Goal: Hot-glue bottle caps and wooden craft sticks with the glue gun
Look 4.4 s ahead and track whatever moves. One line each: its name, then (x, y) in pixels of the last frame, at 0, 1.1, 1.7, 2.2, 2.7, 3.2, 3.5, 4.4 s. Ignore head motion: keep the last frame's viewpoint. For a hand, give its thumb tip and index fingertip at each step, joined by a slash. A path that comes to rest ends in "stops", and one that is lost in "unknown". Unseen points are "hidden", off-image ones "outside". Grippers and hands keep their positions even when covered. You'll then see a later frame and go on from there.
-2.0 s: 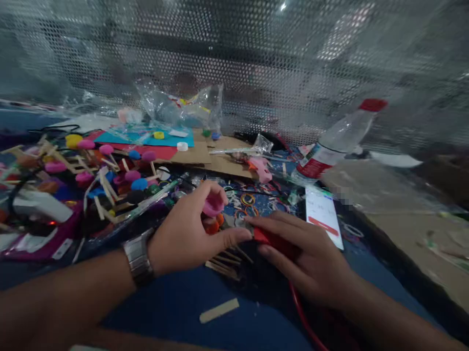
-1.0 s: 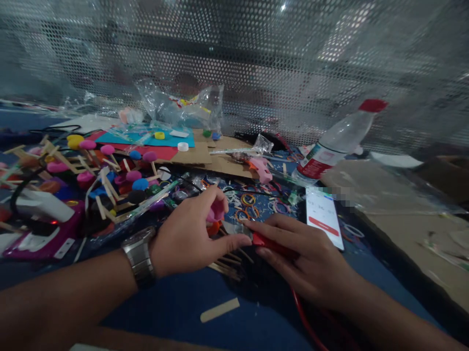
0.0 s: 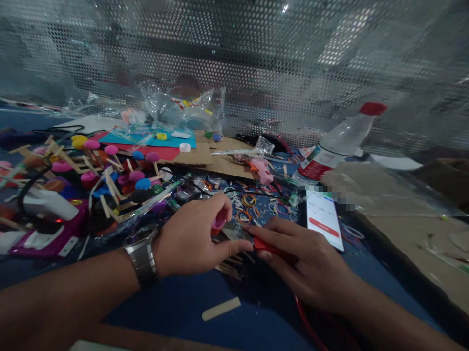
red-handled cutting pliers: (265, 245) (266, 237) (266, 238) (266, 240) (266, 240) (265, 238) (264, 231) (263, 242)
pink bottle cap: (219, 219) (220, 212) (222, 213) (222, 220) (223, 223) (223, 218) (224, 209) (224, 225)
left hand: (254, 242)/(225, 225) (255, 231)/(230, 204) (255, 233)/(231, 208) (254, 232)/(232, 218) (254, 233)/(235, 222) (253, 230)/(236, 215) (244, 214)/(230, 205) (255, 231)/(238, 225)
right hand: (262, 244)/(239, 231) (259, 235)/(241, 218) (262, 236)/(244, 219) (260, 242)/(244, 225) (260, 242)/(243, 227) (259, 239)/(243, 221) (257, 233)/(246, 213) (257, 244)/(242, 227)

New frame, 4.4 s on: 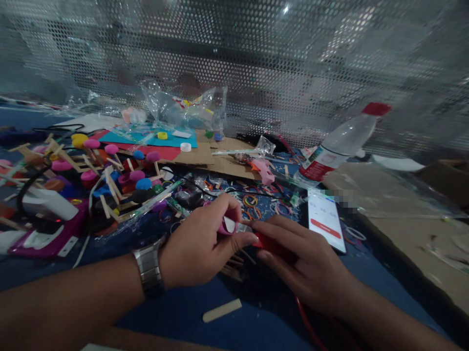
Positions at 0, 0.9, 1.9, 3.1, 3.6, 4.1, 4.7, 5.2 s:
red-handled cutting pliers: (265, 243) (264, 234) (263, 236) (262, 234) stops
pink bottle cap: (226, 225) (228, 212) (226, 215) (226, 208) (225, 209) (226, 209) (225, 210) (225, 203)
left hand: (257, 232)/(240, 225) (250, 221)/(239, 207) (251, 222)/(239, 212) (253, 222)/(235, 207) (254, 221)/(236, 209) (255, 222)/(235, 209) (255, 223)/(237, 204) (235, 206)/(234, 197)
right hand: (259, 244)/(244, 228) (259, 236)/(246, 217) (257, 238)/(245, 220) (258, 239)/(247, 219) (259, 239)/(247, 220) (260, 238)/(247, 221) (260, 238)/(246, 219) (260, 236)/(248, 218)

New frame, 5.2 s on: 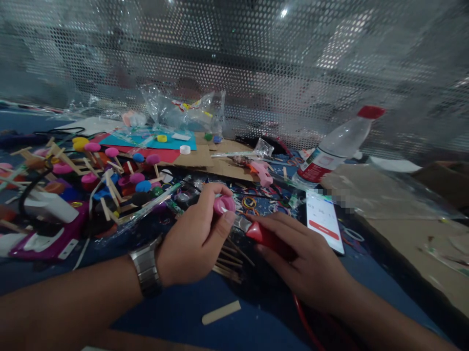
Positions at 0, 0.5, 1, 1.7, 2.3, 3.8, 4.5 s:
left hand: (234, 209)/(232, 200) (256, 230)/(232, 210) (256, 230)/(232, 217) (235, 214)/(230, 204) (254, 227)/(232, 215) (256, 228)/(234, 206) (253, 222)/(231, 212)

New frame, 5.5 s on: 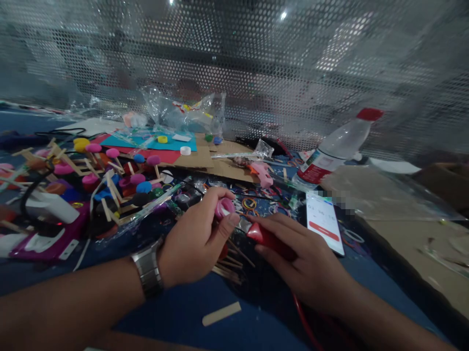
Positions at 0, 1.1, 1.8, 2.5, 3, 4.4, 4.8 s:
left hand: (240, 212)/(234, 201) (250, 219)/(234, 216) (240, 212)/(236, 204) (247, 217)/(233, 214) (245, 221)/(233, 204) (242, 218)/(232, 218) (243, 217)/(234, 221)

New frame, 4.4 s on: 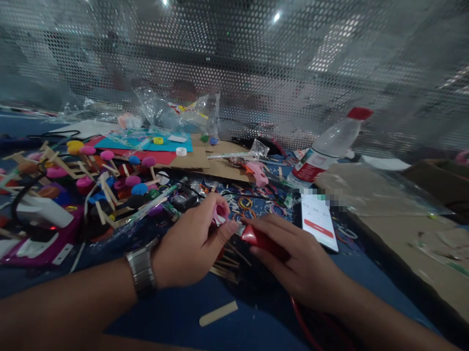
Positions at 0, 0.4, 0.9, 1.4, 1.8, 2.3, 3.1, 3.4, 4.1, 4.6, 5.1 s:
red-handled cutting pliers: (255, 237) (255, 236) (257, 234) (260, 231) (262, 228) (262, 227) (261, 227) (260, 227) (261, 227) (260, 227) (264, 236)
pink bottle cap: (220, 212) (219, 214) (219, 213) (217, 211) (211, 201) (197, 190) hidden hidden hidden hidden (229, 223)
left hand: (237, 218)/(228, 218) (238, 217)/(230, 221) (240, 219)/(229, 209) (237, 216)/(226, 210) (225, 198)/(221, 202) (206, 185)/(205, 192) (205, 217)/(218, 217) (206, 223)/(213, 226) (203, 221)/(208, 228) (208, 219)/(216, 222) (227, 227)/(230, 237)
right hand: (253, 242)/(240, 223) (253, 241)/(240, 222) (254, 239)/(242, 220) (256, 235)/(247, 220) (258, 233)/(248, 218) (259, 233)/(248, 216) (257, 232)/(248, 216) (257, 232)/(246, 217) (257, 231)/(247, 216) (256, 232)/(247, 215) (250, 241)/(242, 219)

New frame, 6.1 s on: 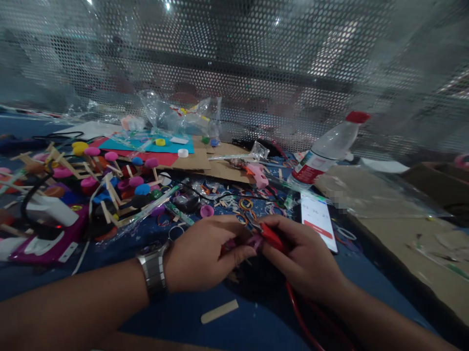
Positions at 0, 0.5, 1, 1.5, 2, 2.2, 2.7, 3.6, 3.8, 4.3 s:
red-handled cutting pliers: (270, 235) (268, 237) (266, 238) (269, 235) (268, 232) (268, 232) (270, 229) (261, 219) stops
pink bottle cap: (254, 242) (260, 251) (252, 246) (236, 236) (205, 193) (200, 192) hidden hidden hidden (210, 226)
purple-pink bottle cap: (207, 211) (207, 211) (207, 211) (207, 211) (207, 211) (207, 211) (213, 212) (223, 226) stops
orange bottle cap: (217, 223) (217, 223) (217, 223) (217, 223) (217, 223) (217, 223) (217, 223) (227, 244) stops
orange bottle cap: (216, 249) (216, 249) (216, 249) (216, 249) (216, 249) (216, 249) (216, 249) (208, 253) stops
thin wooden stick: (236, 249) (236, 249) (236, 249) (236, 249) (236, 249) (236, 249) (236, 249) (243, 261) stops
left hand: (253, 246)/(247, 253) (262, 262)/(259, 257) (261, 261)/(252, 256) (245, 242)/(244, 243) (211, 194)/(208, 197) (198, 196)/(208, 178) (212, 212)/(220, 213) (219, 221)/(221, 216) (208, 217)/(210, 218) (216, 230)/(221, 219)
right hand: (260, 237)/(254, 238) (260, 244)/(254, 241) (261, 241)/(255, 240) (255, 238)/(252, 229) (254, 235)/(253, 225) (255, 234)/(253, 225) (259, 232)/(255, 220) (259, 225)/(254, 201) (258, 226)/(253, 203) (257, 227)/(252, 207)

